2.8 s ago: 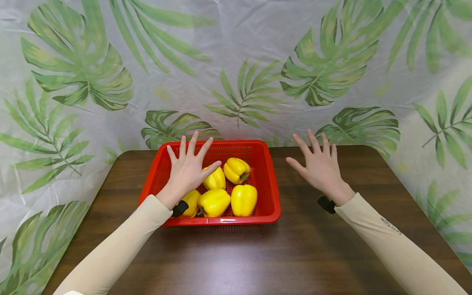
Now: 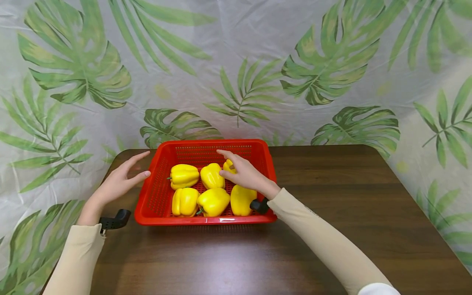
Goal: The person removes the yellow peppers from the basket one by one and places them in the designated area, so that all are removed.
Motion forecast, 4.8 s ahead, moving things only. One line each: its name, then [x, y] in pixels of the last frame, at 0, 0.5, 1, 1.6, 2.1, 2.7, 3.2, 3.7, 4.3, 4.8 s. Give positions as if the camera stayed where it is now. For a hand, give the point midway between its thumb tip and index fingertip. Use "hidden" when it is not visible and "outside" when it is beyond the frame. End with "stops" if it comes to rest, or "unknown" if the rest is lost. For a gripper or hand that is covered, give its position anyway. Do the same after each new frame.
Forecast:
yellow bell pepper: [212, 177] [212, 177] [212, 177] [213, 178] [213, 183] [215, 181] [219, 181] [222, 178] [228, 171] [239, 164]
left hand: [154, 163] [159, 167] [167, 168] stops
right hand: [222, 162] [221, 165] [219, 169] [217, 174] [214, 178] [218, 174] [221, 173] [223, 169] [231, 162] [244, 155]

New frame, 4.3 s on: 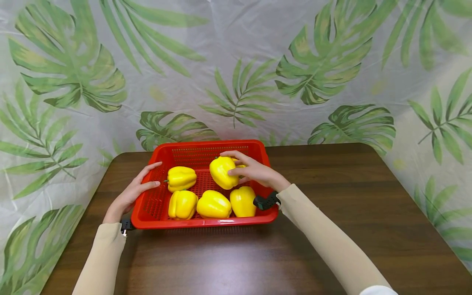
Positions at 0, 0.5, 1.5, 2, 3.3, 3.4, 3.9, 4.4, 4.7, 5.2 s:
yellow bell pepper: [224, 172] [235, 165] [263, 153] [274, 152] [287, 163] [288, 164] [287, 167] stops
right hand: [228, 163] [241, 156] [270, 144] [282, 143] [294, 155] [294, 156] [294, 159] [293, 159] [295, 158] [299, 151]

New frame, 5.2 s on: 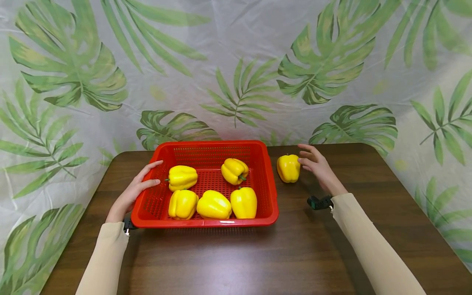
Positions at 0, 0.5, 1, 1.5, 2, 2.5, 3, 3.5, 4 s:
right hand: [301, 151] [292, 147] [273, 144] [252, 148] [232, 164] [221, 178] [216, 191] [214, 200] [214, 200]

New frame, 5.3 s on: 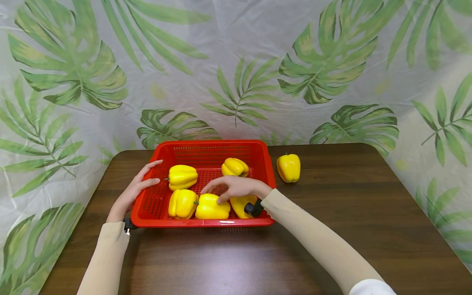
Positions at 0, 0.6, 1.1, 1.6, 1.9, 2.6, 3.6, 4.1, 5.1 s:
yellow bell pepper: [212, 207] [212, 207] [212, 197] [217, 187] [221, 181] [234, 172] [258, 162] [270, 159] [297, 157]
right hand: [213, 198] [209, 199] [211, 186] [219, 176] [225, 169] [238, 159] [266, 150] [280, 147] [307, 146]

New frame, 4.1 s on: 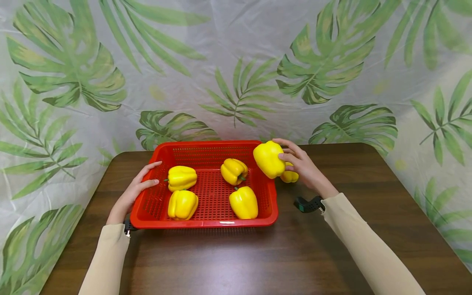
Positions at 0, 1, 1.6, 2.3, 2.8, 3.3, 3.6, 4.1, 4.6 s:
yellow bell pepper: [269, 159] [296, 157] [308, 159] [312, 161] [312, 166] stops
right hand: [279, 147] [306, 146] [319, 148] [321, 151] [323, 157] [322, 158] [322, 158] [328, 152] [318, 148]

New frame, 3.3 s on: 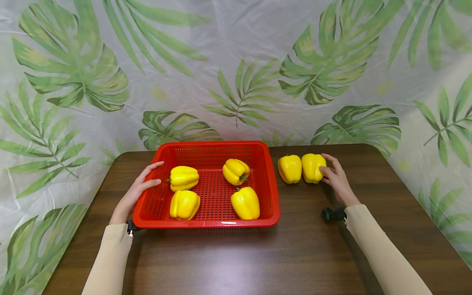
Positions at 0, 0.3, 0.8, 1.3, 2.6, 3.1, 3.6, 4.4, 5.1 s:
right hand: [324, 159] [325, 159] [331, 153] [321, 149] [269, 152] [250, 165] [244, 173] [240, 188] [241, 198]

